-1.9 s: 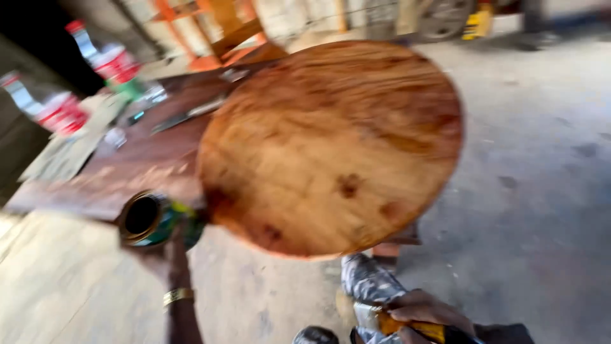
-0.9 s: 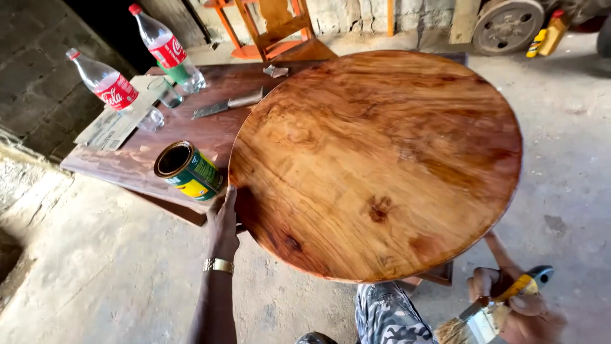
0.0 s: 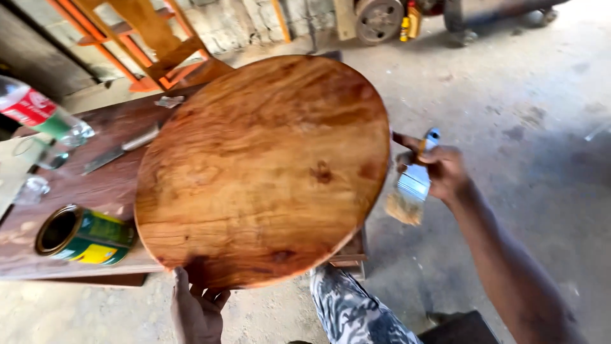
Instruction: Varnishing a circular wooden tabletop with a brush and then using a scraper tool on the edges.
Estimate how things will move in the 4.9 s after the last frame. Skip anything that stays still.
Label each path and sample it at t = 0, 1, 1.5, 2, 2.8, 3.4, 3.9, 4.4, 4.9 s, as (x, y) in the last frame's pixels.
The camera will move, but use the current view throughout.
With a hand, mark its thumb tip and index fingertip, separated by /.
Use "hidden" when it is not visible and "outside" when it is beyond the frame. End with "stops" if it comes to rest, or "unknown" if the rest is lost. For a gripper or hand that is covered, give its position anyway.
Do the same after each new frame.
round wooden tabletop: (263, 172) (268, 165) (270, 162) (274, 164) (263, 168) (272, 172) (249, 181) (253, 183) (250, 187)
paintbrush with yellow and black handle: (415, 177) (396, 249) (384, 266) (362, 295) (379, 289) (391, 237) (401, 193) (403, 276) (407, 258)
left hand: (177, 271)/(190, 264) (188, 266)/(200, 261) (187, 264)/(201, 257) (187, 266)/(202, 262) (180, 262)/(193, 263) (160, 241)/(169, 244) (169, 278)/(182, 275) (172, 279)/(182, 281) (172, 279)/(181, 283)
right hand: (429, 157)/(395, 140) (410, 261)/(407, 253) (399, 274)/(395, 265) (374, 302)/(370, 291) (403, 281)/(393, 254) (405, 214)/(371, 183) (416, 177)/(379, 157) (406, 297)/(410, 285) (399, 281)/(403, 277)

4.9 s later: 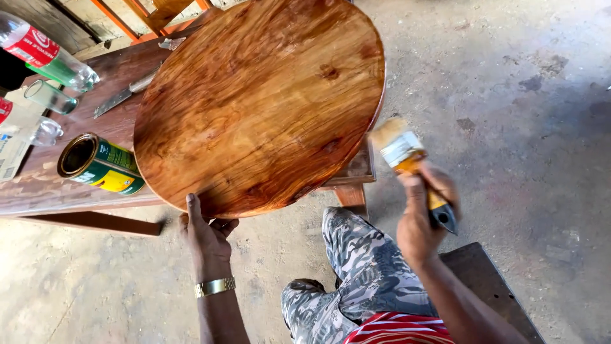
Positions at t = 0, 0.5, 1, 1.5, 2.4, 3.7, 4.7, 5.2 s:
green and yellow varnish can: (100, 164) (100, 164) (100, 164) (100, 164) (100, 164) (100, 164) (89, 167) (86, 160)
paintbrush with yellow and black handle: (411, 167) (350, 214) (316, 251) (321, 251) (359, 205) (257, 247) (79, 145) (64, 153)
flat metal scraper with handle: (130, 90) (130, 90) (130, 90) (130, 90) (130, 90) (130, 90) (130, 90) (149, 84)
left hand: (189, 195)/(197, 204) (190, 192)/(198, 202) (190, 190)/(198, 202) (191, 194)/(199, 205) (190, 193)/(197, 205) (236, 274)/(211, 264) (112, 169)/(54, 182) (113, 161)/(61, 177)
right hand: (402, 190)/(406, 185) (348, 230)/(351, 216) (322, 260)/(324, 250) (326, 261)/(326, 248) (361, 216)/(363, 206) (260, 268)/(246, 263) (10, 113)/(30, 122) (161, 86)/(160, 70)

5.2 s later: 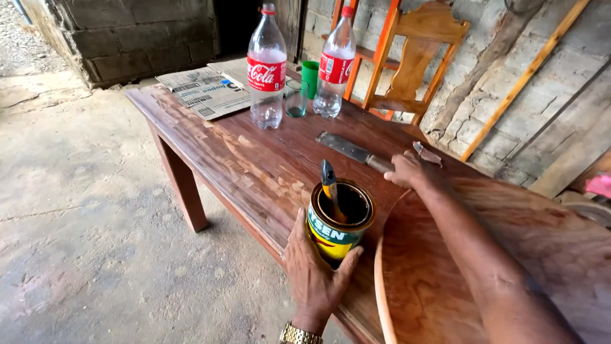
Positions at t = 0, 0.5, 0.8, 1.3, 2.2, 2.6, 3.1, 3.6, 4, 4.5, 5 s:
green and yellow varnish can: (338, 222) (349, 237) (356, 257) stops
flat metal scraper with handle: (368, 160) (549, 135) hidden outside outside outside outside outside outside outside outside
left hand: (360, 251)/(298, 211) (371, 280)/(298, 236) outside outside outside outside outside outside outside outside outside
right hand: (388, 177)/(397, 164) (577, 170)/(605, 157) unknown

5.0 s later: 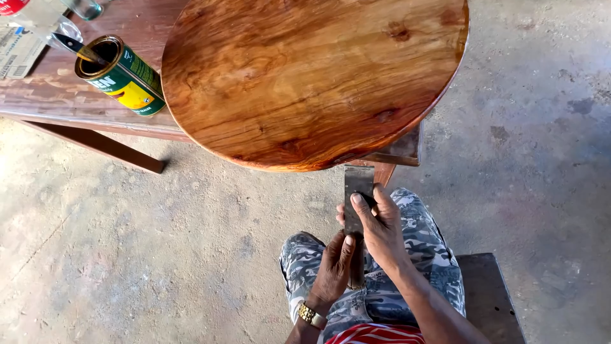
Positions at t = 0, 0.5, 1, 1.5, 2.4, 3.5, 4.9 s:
flat metal scraper with handle: (356, 227) (355, 229) (350, 230) (349, 232) (346, 225) (361, 266) (377, 276)
left hand: (351, 239)/(363, 230) (350, 238)/(361, 229) (344, 238)/(354, 230) (345, 240)/(356, 232) (338, 235)/(349, 229) (352, 259)/(368, 277) (401, 297)/(391, 260)
right hand: (356, 200)/(351, 197) (353, 195)/(348, 195) (349, 196)/(345, 198) (346, 195)/(343, 199) (346, 196)/(344, 196) (374, 213)/(377, 191) (357, 222)/(338, 202)

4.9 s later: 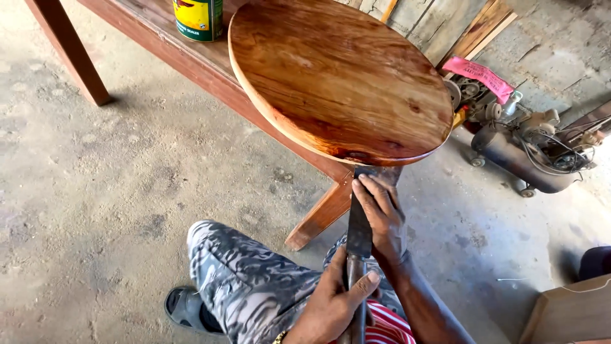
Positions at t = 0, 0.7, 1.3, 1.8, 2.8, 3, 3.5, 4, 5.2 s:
flat metal scraper with handle: (356, 254) (345, 249) (351, 244) (356, 251) (357, 245) (352, 248) (352, 246) (358, 246) (352, 240)
left hand: (375, 273)/(367, 249) (360, 263)/(354, 257) (367, 256)/(363, 248) (371, 260)/(369, 246) (368, 248)/(367, 239) (360, 253)/(360, 246) (367, 252)/(365, 246) (375, 256)/(370, 248) (364, 238)/(361, 238)
right hand: (358, 205)/(356, 180) (352, 201)/(348, 174) (354, 197)/(348, 169) (355, 205)/(351, 176) (356, 195)/(350, 169) (352, 200)/(346, 174) (356, 201)/(352, 171) (361, 199)/(355, 172) (362, 197)/(358, 171)

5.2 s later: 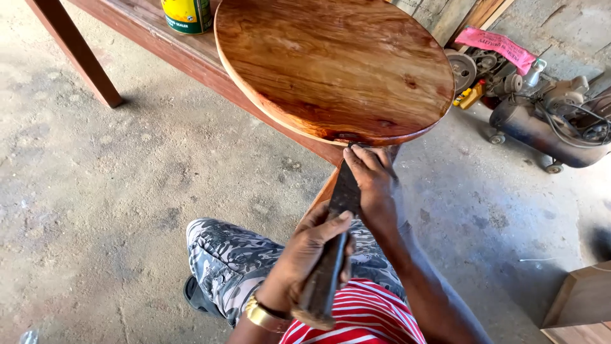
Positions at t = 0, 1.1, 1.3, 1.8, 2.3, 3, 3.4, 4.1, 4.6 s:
flat metal scraper with handle: (340, 218) (436, 249) (432, 246) (420, 242) (370, 241) (368, 229) (382, 215) (377, 235) (373, 228)
left hand: (347, 214)/(347, 216) (355, 144)/(356, 150) (342, 151)/(344, 154) (349, 177)/(359, 186) (345, 177)/(339, 192) (346, 169)/(340, 184) (350, 168)/(348, 182) (351, 176)/(350, 184) (350, 169)/(348, 177)
right hand: (351, 175)/(346, 149) (401, 193)/(406, 179) (395, 194)/(397, 180) (386, 187)/(391, 174) (386, 215)/(359, 216) (370, 210)/(359, 219) (376, 208)/(372, 213) (374, 217)/(366, 222) (372, 211)/(363, 216)

